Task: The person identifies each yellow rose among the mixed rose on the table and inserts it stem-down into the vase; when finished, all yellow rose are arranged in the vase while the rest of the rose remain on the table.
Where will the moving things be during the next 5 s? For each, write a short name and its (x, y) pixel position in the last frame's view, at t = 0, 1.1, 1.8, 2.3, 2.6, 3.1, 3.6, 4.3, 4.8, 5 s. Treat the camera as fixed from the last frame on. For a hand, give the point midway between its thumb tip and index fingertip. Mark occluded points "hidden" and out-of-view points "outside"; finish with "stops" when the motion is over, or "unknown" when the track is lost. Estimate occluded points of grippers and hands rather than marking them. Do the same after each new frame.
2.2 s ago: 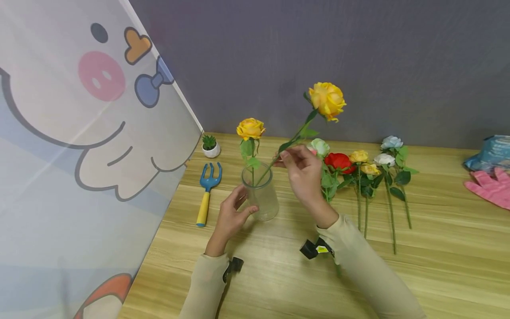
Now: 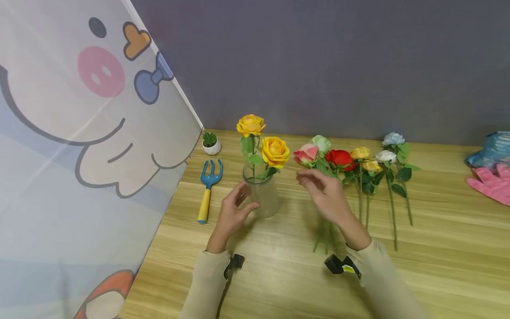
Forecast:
yellow rose: (360, 153) (360, 153) (360, 153) (360, 153) (361, 154) (362, 155) (363, 156) (368, 152) (374, 148) (377, 145)
right hand: (301, 176) (376, 182) (376, 187) (372, 191) (371, 192) (368, 196) (365, 199) (368, 195) (372, 190) (373, 189)

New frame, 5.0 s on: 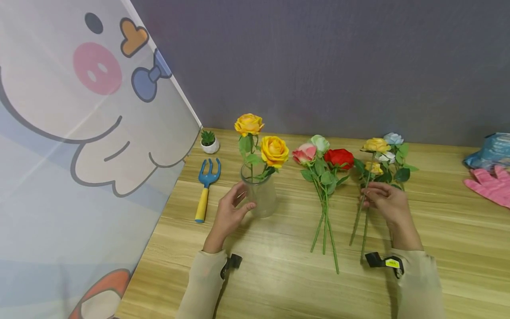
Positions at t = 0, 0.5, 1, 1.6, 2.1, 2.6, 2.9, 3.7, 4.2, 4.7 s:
yellow rose: (376, 145) (394, 142) (407, 143) (434, 149) (460, 157) (485, 173) (494, 177) (501, 179) (501, 178) (502, 168)
right hand: (371, 189) (376, 185) (377, 185) (386, 180) (398, 177) (410, 176) (414, 175) (423, 174) (422, 174) (419, 177)

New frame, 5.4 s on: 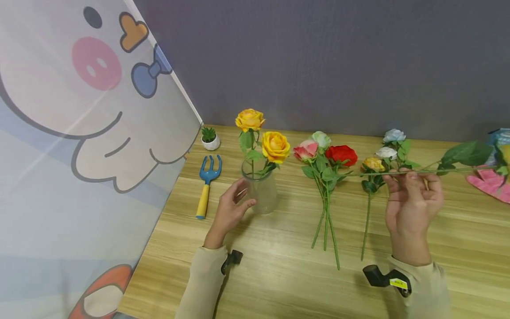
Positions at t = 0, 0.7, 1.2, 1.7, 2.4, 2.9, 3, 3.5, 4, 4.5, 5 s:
yellow rose: (505, 156) (494, 146) (496, 150) (491, 160) (481, 168) (480, 157) (479, 156) (468, 156) (461, 151) (427, 138) (379, 137)
right hand: (418, 173) (417, 172) (414, 173) (395, 177) (376, 178) (368, 169) (365, 168) (344, 166) (333, 164) (314, 161) (297, 161)

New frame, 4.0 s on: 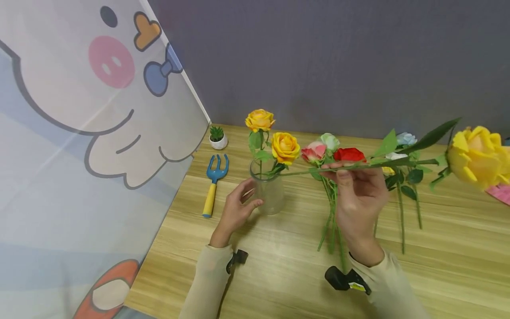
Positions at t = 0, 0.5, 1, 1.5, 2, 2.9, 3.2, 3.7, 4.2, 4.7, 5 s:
yellow rose: (479, 157) (443, 143) (393, 141) (361, 128) (337, 120) (313, 130) (295, 145) stops
right hand: (344, 166) (325, 163) (308, 163) (297, 161) (288, 160) (287, 162) (306, 179) (382, 180) (399, 189) (392, 201) (392, 202)

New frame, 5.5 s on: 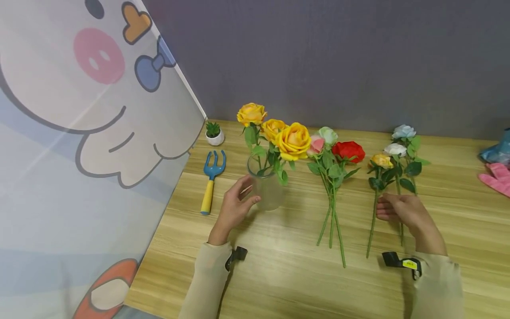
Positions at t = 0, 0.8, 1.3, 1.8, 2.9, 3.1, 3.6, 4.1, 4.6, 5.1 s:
yellow rose with dark leaves: (382, 160) (382, 159) (383, 159) (385, 153) (407, 145) (414, 145) (444, 147) (460, 153) (474, 161) (490, 170)
right hand: (387, 201) (379, 204) (381, 202) (382, 198) (388, 190) (389, 189) (397, 183) (403, 182) (409, 181) (416, 179)

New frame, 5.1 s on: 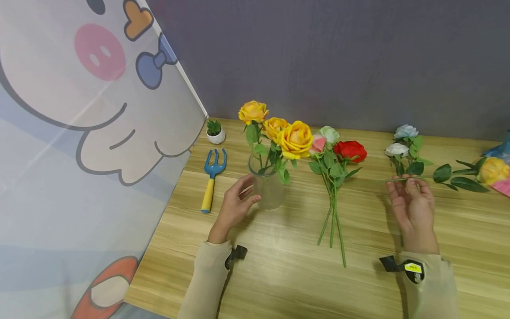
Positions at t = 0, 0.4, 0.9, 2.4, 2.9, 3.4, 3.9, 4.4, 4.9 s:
yellow rose with dark leaves: (494, 171) (500, 176) (501, 177) (472, 169) (465, 160) (461, 147) (456, 139) (429, 119) (393, 114)
right hand: (418, 179) (425, 178) (425, 177) (383, 181) (372, 173) (360, 163) (346, 155) (318, 150) (303, 146)

